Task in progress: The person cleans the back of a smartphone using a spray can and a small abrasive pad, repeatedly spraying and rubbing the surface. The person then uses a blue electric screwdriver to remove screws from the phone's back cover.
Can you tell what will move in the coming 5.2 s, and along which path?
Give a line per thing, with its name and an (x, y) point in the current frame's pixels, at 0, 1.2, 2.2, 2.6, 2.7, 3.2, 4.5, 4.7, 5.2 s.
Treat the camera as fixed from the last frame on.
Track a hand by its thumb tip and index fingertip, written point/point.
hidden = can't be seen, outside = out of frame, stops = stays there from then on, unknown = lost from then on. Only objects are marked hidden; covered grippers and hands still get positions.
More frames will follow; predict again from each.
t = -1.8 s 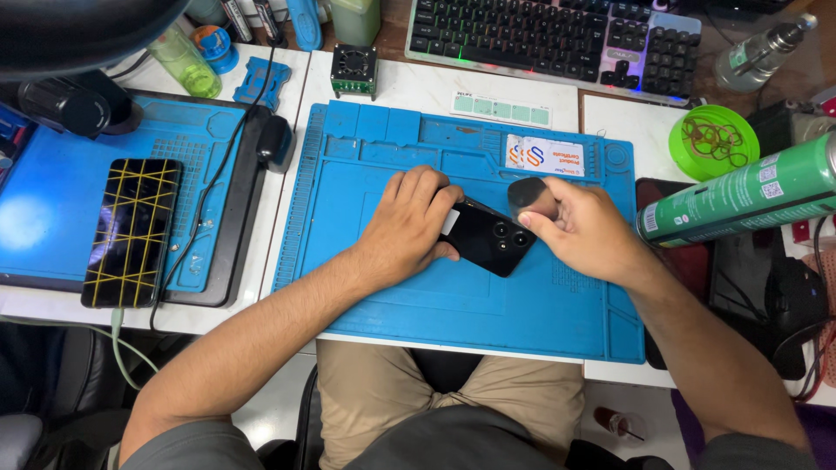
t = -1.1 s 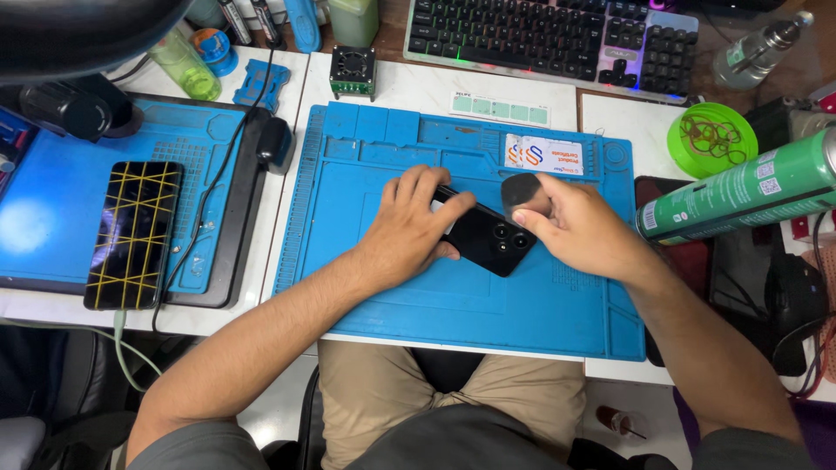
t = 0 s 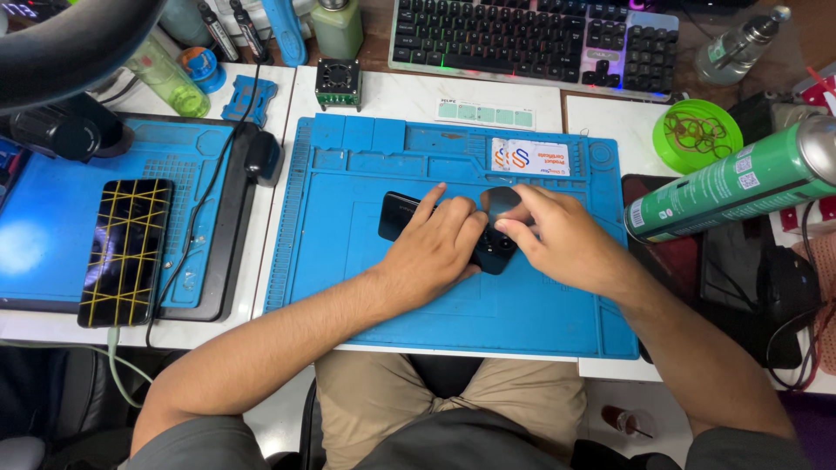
thin dark metal pry card: (504, 206) (511, 205) (518, 202) (534, 205) (535, 204) (511, 205) (510, 186) stops
green spray can: (731, 185) (731, 185) (731, 185) (731, 185) (731, 185) (731, 185) (728, 211) (649, 295) (608, 301)
right hand: (500, 225)/(507, 205) (503, 228)/(510, 204) (509, 226)/(514, 200) (526, 228)/(532, 210) (526, 228)/(532, 212) (505, 227)/(520, 218) (727, 205)/(753, 169) (642, 272)/(649, 194) (569, 263)/(569, 196)

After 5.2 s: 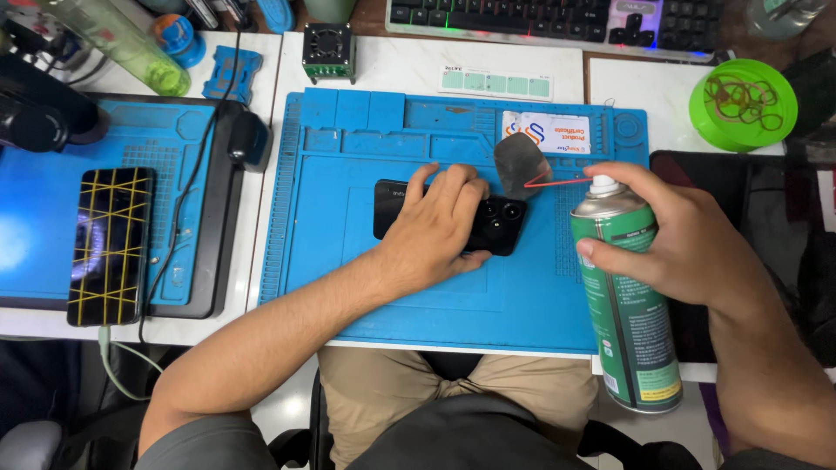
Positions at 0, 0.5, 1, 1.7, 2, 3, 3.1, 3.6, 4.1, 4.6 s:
thin dark metal pry card: (522, 164) (522, 164) (522, 164) (522, 164) (522, 164) (541, 178) (542, 181) (556, 189) (536, 187) (553, 194)
green spray can: (627, 298) (625, 298) (626, 298) (767, 220) (796, 158) (783, 159) stops
right hand: (586, 254)/(589, 178) (579, 256)/(588, 182) (580, 257)/(587, 183) (812, 188)/(832, 138) (827, 163)/outside (532, 198)/(535, 191) (534, 201)/(537, 192) (542, 206)/(549, 196) (526, 204)/(534, 196) (537, 214)/(541, 201)

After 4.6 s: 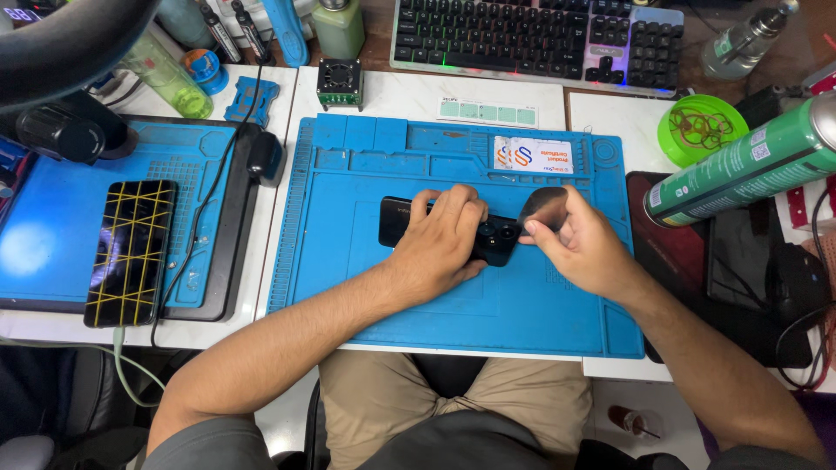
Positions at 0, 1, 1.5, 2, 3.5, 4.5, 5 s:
black smartphone: (449, 231) (443, 228) (444, 228) (448, 226) (439, 225) (468, 199) (465, 196)
thin dark metal pry card: (545, 210) (537, 217) (537, 223) (550, 218) (542, 221) (550, 160) (526, 142)
left hand: (480, 268)/(485, 211) (482, 272)/(498, 209) (483, 272)/(498, 210) (488, 265)/(495, 202) (492, 257)/(505, 201) (526, 212)/(497, 159) (528, 216)/(497, 155)
right hand: (531, 228)/(534, 216) (521, 235)/(522, 203) (520, 241)/(521, 207) (530, 235)/(537, 212) (521, 241)/(526, 226) (526, 186)/(528, 156) (537, 184)/(552, 119)

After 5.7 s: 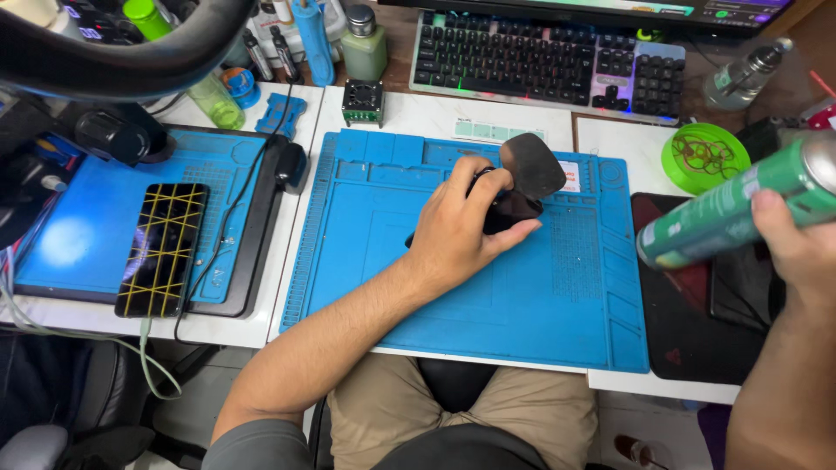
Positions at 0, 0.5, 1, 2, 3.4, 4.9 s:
thin dark metal pry card: (532, 164) (532, 164) (532, 164) (532, 164) (558, 199) (558, 201)
green spray can: (738, 209) (622, 301) (618, 295) (740, 233) (758, 200) (758, 200)
left hand: (533, 226)/(507, 178) (530, 221)/(506, 173) (528, 221)/(506, 175) (529, 235)/(502, 183) (533, 243)/(522, 198) (521, 220)/(489, 179)
right hand: (745, 199)/(771, 175) (591, 273)/(606, 192) (583, 263)/(598, 186) (764, 229)/(786, 180) (544, 219)/(554, 195) (534, 211)/(539, 196)

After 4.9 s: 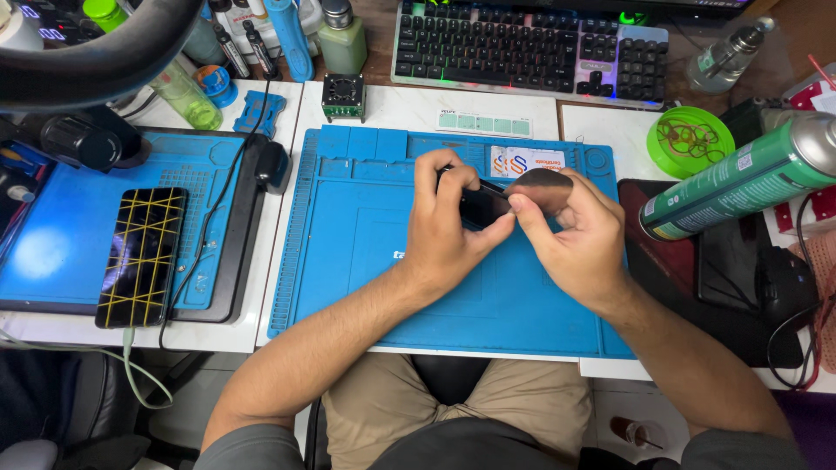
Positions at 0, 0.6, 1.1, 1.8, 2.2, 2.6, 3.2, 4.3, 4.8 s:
black smartphone: (468, 209) (468, 210) (460, 214) (457, 211) (452, 212) stops
thin dark metal pry card: (541, 192) (533, 188) (498, 147) (494, 155) (483, 161) (483, 170) (485, 181) (486, 190) (488, 189)
left hand: (508, 213)/(474, 174) (505, 219)/(488, 182) (480, 195)/(447, 155) (460, 162)/(442, 165) (452, 159)/(436, 161) (451, 160)/(436, 162) (452, 163)/(436, 161) (453, 170)/(439, 157) (451, 169)/(436, 154)
right hand: (520, 204)/(524, 189) (514, 208)/(515, 181) (489, 175)/(485, 148) (479, 182)/(474, 161) (474, 186)/(471, 170) (474, 194)/(471, 174) (474, 204)/(475, 181) (477, 211)/(489, 193) (476, 212)/(485, 200)

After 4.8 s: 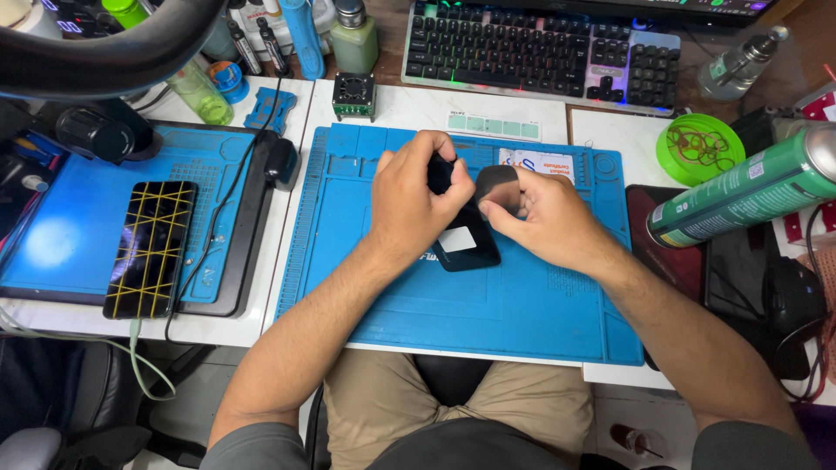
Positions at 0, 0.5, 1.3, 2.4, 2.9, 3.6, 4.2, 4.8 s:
black smartphone: (458, 214) (461, 216) (459, 216) (478, 218) (478, 218) (477, 220) (494, 232) (495, 262)
thin dark metal pry card: (499, 189) (503, 200) (502, 205) (537, 216) (551, 232) (571, 222) stops
left hand: (462, 169)/(448, 154) (463, 168)/(448, 151) (460, 168)/(446, 153) (462, 167)/(447, 166) (457, 164)/(442, 164) (453, 154)/(440, 164) (439, 242)/(449, 195) (447, 270)/(443, 257)
right hand: (486, 213)/(495, 200) (491, 221)/(495, 207) (493, 228)/(497, 214) (529, 235)/(534, 223) (542, 254)/(553, 248) (502, 276)/(526, 203) (524, 276)/(532, 212) (536, 287)/(536, 272)

